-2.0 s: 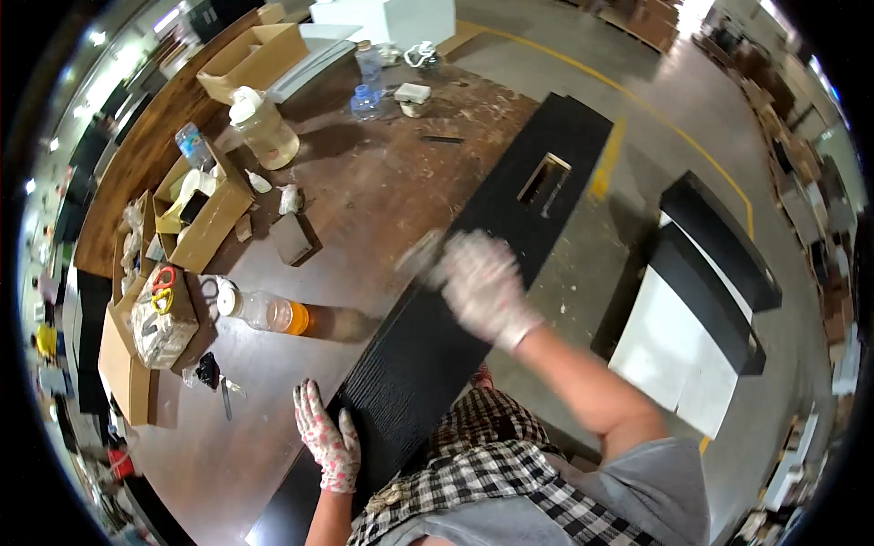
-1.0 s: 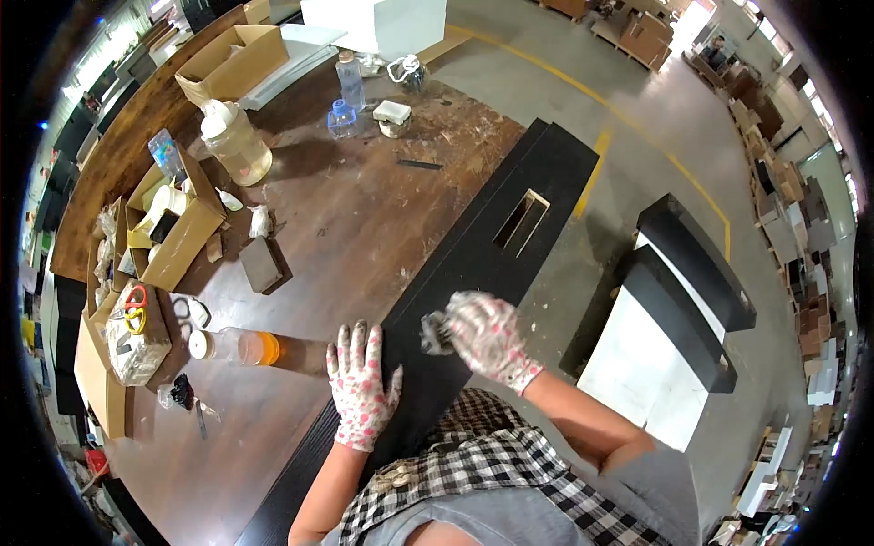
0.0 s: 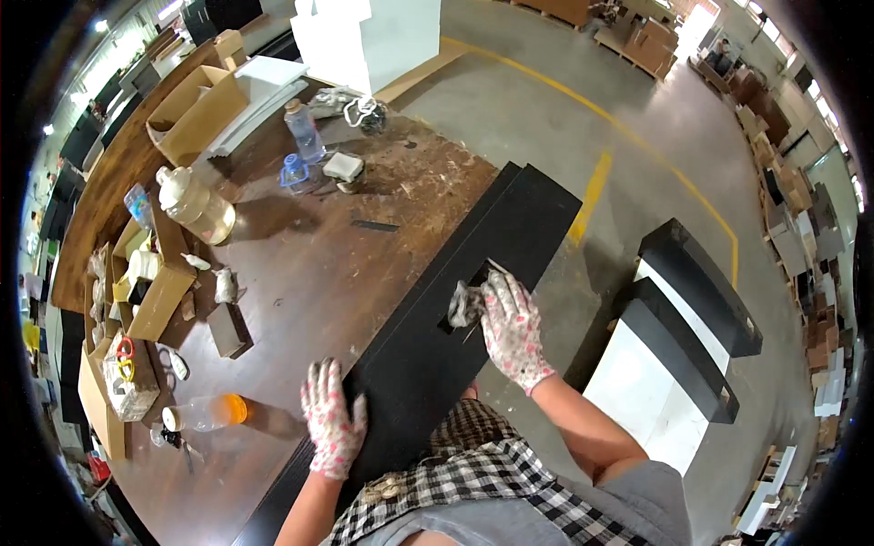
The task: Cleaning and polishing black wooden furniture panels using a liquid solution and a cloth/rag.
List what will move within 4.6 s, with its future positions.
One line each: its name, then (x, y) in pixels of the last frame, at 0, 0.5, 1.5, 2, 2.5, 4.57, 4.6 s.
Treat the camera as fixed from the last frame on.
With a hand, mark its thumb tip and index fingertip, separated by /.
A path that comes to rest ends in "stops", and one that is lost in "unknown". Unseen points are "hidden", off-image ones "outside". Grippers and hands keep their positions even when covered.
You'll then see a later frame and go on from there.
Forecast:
crumpled grey rag: (468, 303) (542, 169) (511, 179) (390, 315) (352, 392) (429, 313) (429, 314)
grey-white sponge block: (343, 167) (343, 167) (343, 167) (343, 167) (343, 167) (569, 183) (564, 179)
left hand: (358, 401)/(334, 367) (371, 392)/(351, 356) (372, 384)/(357, 353) (349, 376)/(325, 349) (328, 391)/(305, 362) (424, 309)/(407, 285) (423, 309)/(407, 285)
right hand: (495, 307)/(498, 276) (552, 184)/(549, 176) (522, 191)/(519, 184) (423, 299)/(407, 293) (381, 403)/(359, 392) (570, 207)/(565, 188) (563, 202)/(558, 184)

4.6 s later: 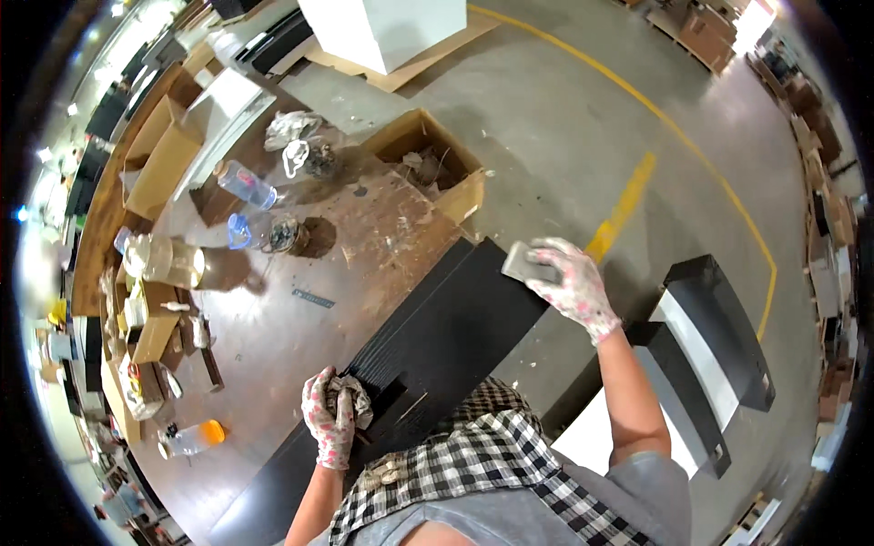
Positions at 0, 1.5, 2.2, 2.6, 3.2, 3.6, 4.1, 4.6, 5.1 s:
crumpled grey rag: (350, 400) (346, 404) (317, 517) (346, 540) outside outside outside outside outside
grey-white sponge block: (529, 265) (469, 382) (377, 439) (326, 491) (306, 507) (255, 541) outside (259, 518) (210, 509)
left hand: (345, 394)/(331, 370) (327, 402)/(318, 382) (307, 510)/(303, 490) (333, 530)/(327, 518) outside/(317, 539) outside outside outside outside/(245, 545)
right hand: (531, 284)/(530, 256) (480, 391)/(488, 369) (390, 456)/(397, 435) (348, 494)/(337, 483) (327, 508)/(308, 504) (273, 543)/(257, 540) outside (272, 520)/(258, 512) (217, 508)/(207, 500)

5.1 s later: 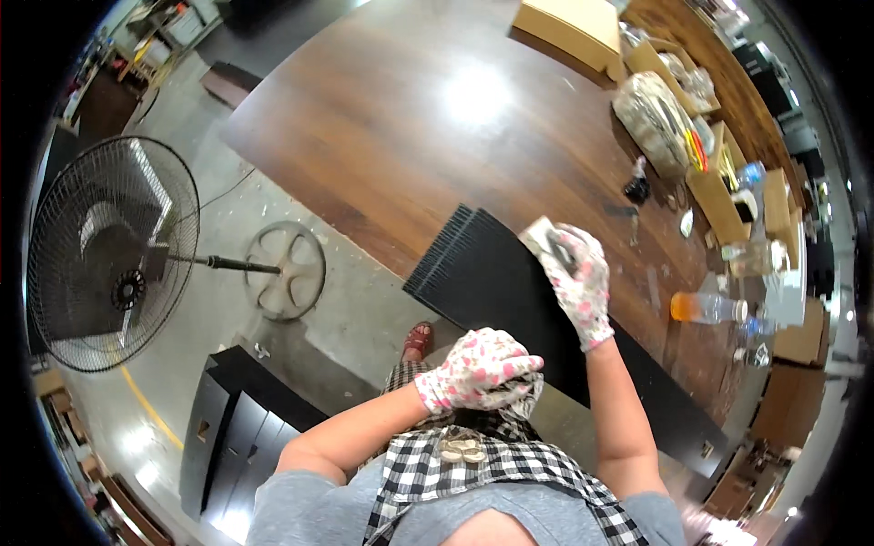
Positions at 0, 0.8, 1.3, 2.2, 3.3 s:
crumpled grey rag: (515, 393) (521, 374) (525, 388) (467, 207) (637, 377)
grey-white sponge block: (544, 242) (421, 308) (504, 219) (552, 263) (686, 381)
left hand: (523, 387)/(539, 362) (534, 395)/(550, 366) (532, 382)/(544, 357) (458, 187)/(463, 173) (643, 369)/(655, 356)
right hand: (546, 259)/(556, 238) (453, 306)/(437, 294) (517, 247)/(516, 217) (551, 287)/(561, 266) (685, 387)/(687, 384)

